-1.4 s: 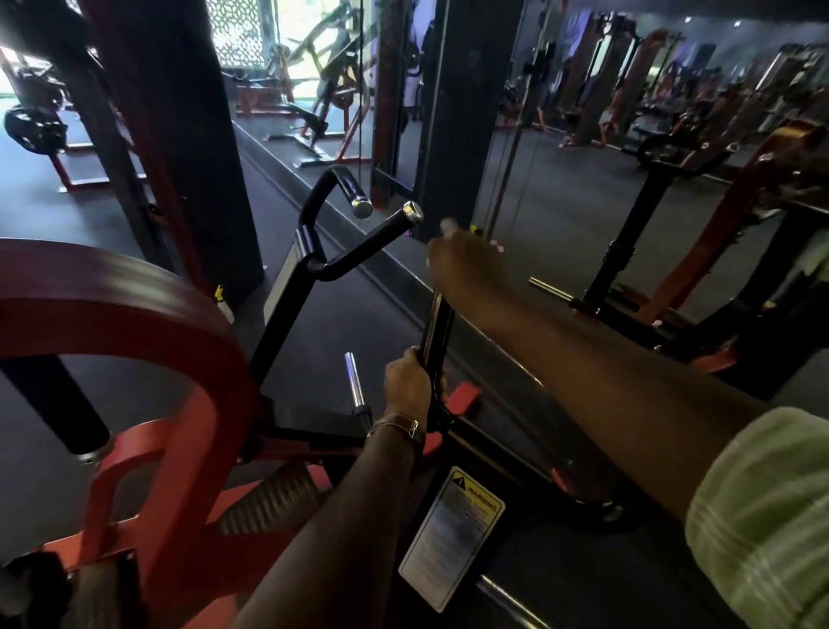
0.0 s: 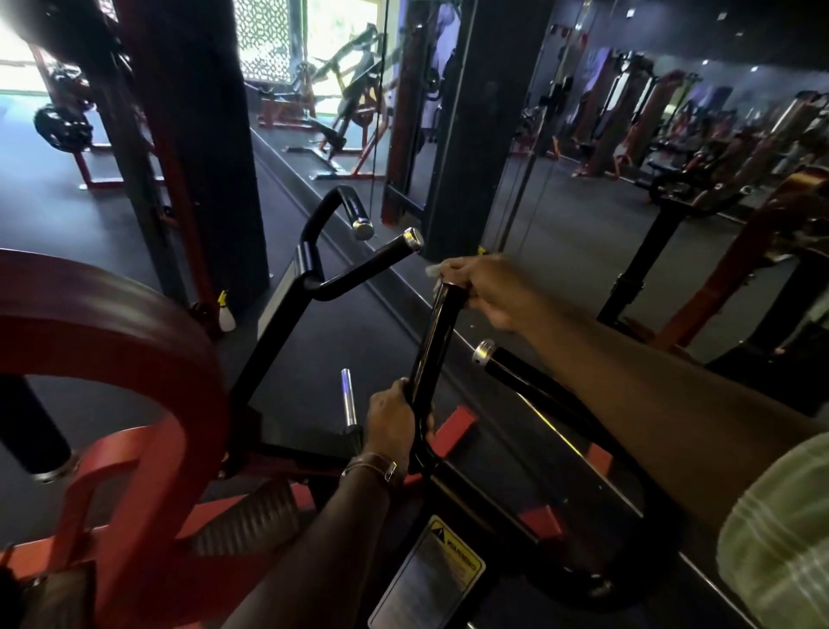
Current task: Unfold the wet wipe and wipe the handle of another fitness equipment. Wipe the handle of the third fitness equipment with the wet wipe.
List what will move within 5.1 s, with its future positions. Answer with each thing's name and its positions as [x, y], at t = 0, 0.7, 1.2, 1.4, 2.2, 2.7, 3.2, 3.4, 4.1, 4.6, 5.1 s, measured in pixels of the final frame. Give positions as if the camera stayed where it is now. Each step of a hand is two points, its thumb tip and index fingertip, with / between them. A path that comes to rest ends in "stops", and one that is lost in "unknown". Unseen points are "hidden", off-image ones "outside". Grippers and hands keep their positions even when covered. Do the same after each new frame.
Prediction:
crumpled white wet wipe: [435, 271] [424, 287] [451, 276] [435, 292] [446, 270] [405, 395] outside hidden hidden hidden hidden
left hand: [408, 386]/[431, 403] [406, 387]/[428, 400] [408, 386]/[428, 403] [407, 387]/[430, 404] [409, 386]/[429, 404] [397, 379]/[409, 393] outside unknown
right hand: [435, 272]/[432, 269] [427, 277]/[426, 282] [463, 279]/[463, 273] [443, 288]/[438, 291] [453, 272]/[456, 276] [416, 393]/[418, 394] outside unknown

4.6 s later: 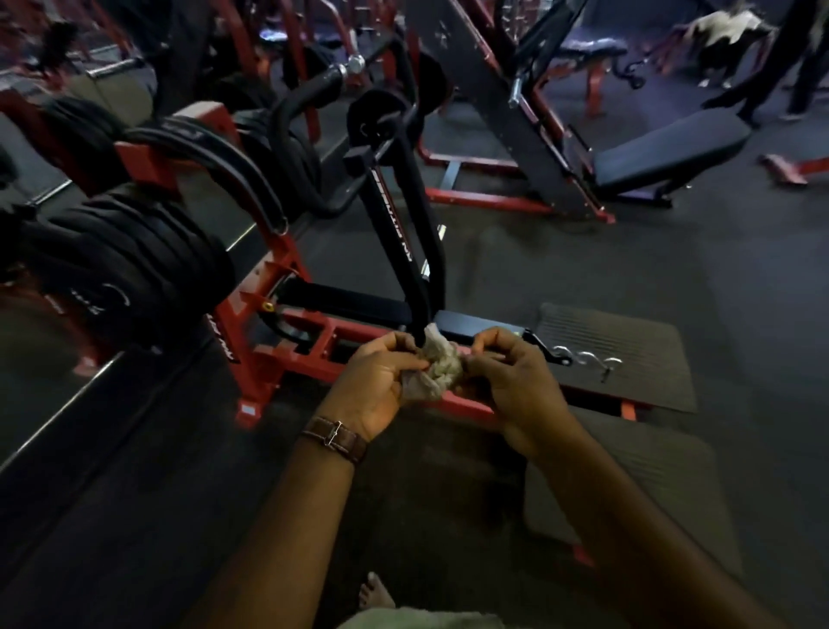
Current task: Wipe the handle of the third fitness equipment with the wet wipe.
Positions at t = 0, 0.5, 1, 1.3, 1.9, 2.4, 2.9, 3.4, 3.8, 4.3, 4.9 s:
crumpled white wet wipe: [437, 364] [429, 255] [375, 171] [345, 176] [356, 166] [340, 187] [330, 201] [342, 189] [343, 184] [335, 192] hidden
left hand: [422, 369]/[423, 354] [424, 255]/[434, 238] [356, 196]/[347, 205] [339, 201]/[330, 209] [342, 196]/[319, 211] [335, 198]/[325, 196] [325, 200]/[325, 204] [327, 210]/[324, 208] stops
right hand: [473, 358]/[465, 360] [437, 249]/[425, 245] [376, 172]/[379, 183] [349, 189]/[343, 182] [362, 177]/[356, 169] [347, 201]/[341, 194] [345, 215]/[336, 203] [353, 204]/[345, 195] [353, 205]/[351, 192] [349, 207]/[344, 203] [341, 191]/[335, 199]

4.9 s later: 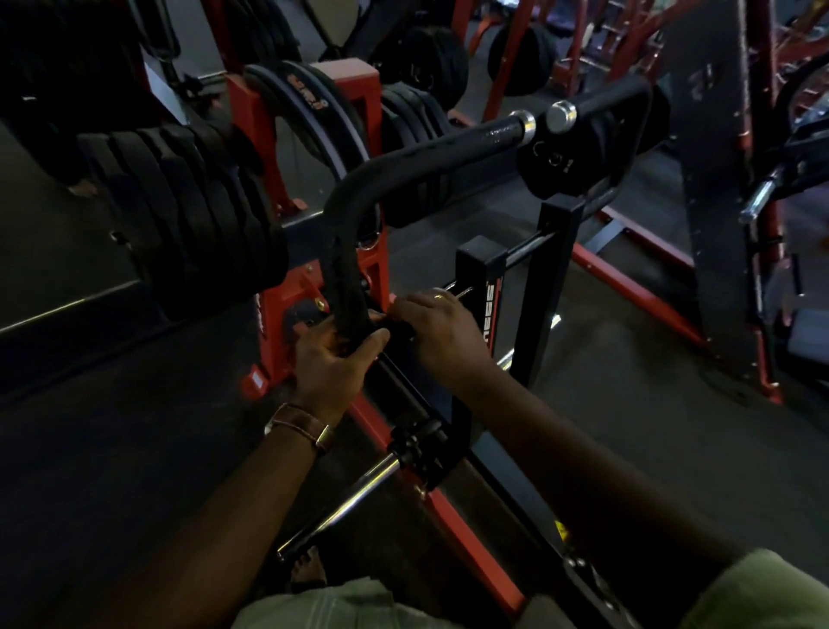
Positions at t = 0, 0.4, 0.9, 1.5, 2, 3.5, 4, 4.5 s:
crumpled white wet wipe: hidden hidden hidden hidden hidden [334, 282] [325, 295] [313, 313]
left hand: [381, 331]/[379, 317] [381, 328]/[371, 320] [319, 250]/[348, 255] [324, 257]/[352, 260] [319, 256]/[353, 264] [295, 257]/[378, 306] unknown
right hand: [414, 315]/[403, 313] [407, 320]/[387, 320] [367, 300]/[349, 279] [362, 310]/[349, 283] [356, 349]/[379, 310] [323, 319]/[338, 317] unknown

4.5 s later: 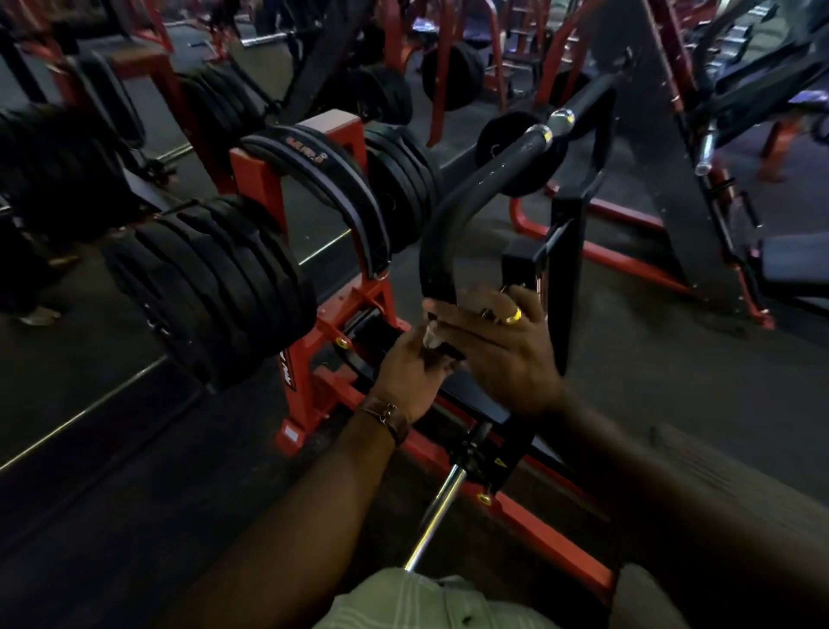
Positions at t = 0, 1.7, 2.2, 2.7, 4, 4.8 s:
crumpled white wet wipe: [433, 335] hidden hidden hidden [434, 210] [459, 231]

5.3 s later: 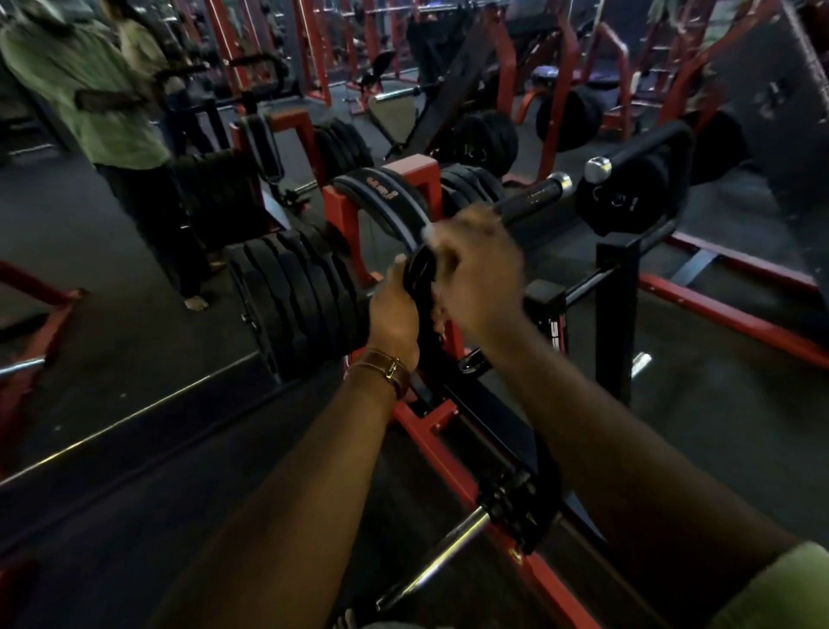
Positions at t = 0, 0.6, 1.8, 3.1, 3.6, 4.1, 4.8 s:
crumpled white wet wipe: [429, 235] [437, 234] [466, 210] hidden [507, 213] [542, 188] [555, 160]
left hand: [401, 262]/[433, 279] [408, 240]/[437, 271] [476, 248]/[459, 241] [477, 244]/[458, 249] [489, 225]/[464, 249] [500, 234]/[477, 213] [498, 230]/[484, 215]
right hand: [429, 261]/[427, 256] [467, 238]/[455, 224] [478, 217]/[477, 218] [486, 219]/[487, 201] [512, 227]/[508, 220] [556, 222]/[545, 198] [556, 168]/[553, 165]

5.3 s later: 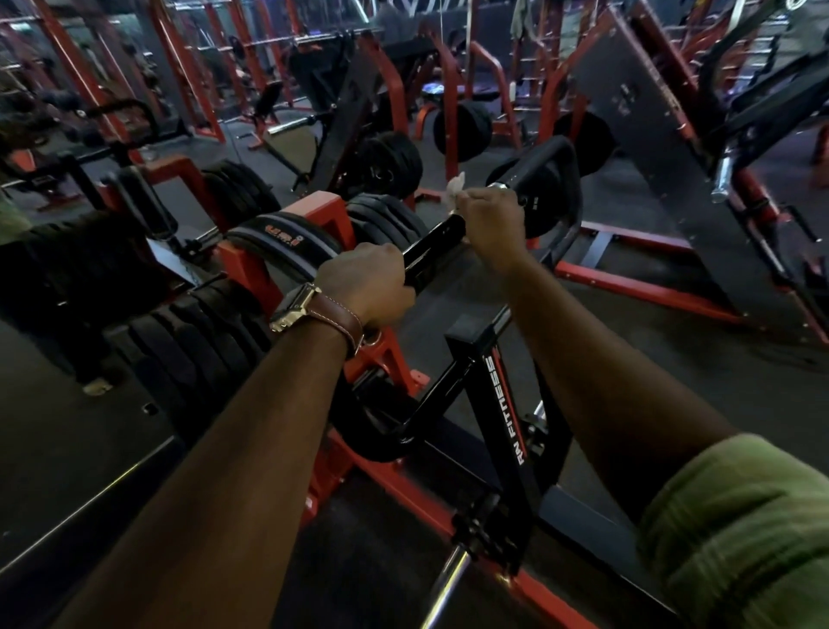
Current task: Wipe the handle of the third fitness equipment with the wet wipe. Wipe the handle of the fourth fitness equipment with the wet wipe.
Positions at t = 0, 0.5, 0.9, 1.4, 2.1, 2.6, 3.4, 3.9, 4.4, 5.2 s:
crumpled white wet wipe: [455, 189] [450, 209] [401, 256] [433, 229] [507, 441] hidden hidden hidden hidden outside
left hand: [411, 283]/[392, 269] [410, 285]/[393, 270] [392, 306]/[376, 283] [383, 315]/[363, 297] [492, 471]/[484, 449] unknown
right hand: [464, 203]/[453, 213] [452, 220]/[446, 211] [403, 281]/[400, 252] [440, 245]/[440, 224] [515, 490]/[505, 449] unknown

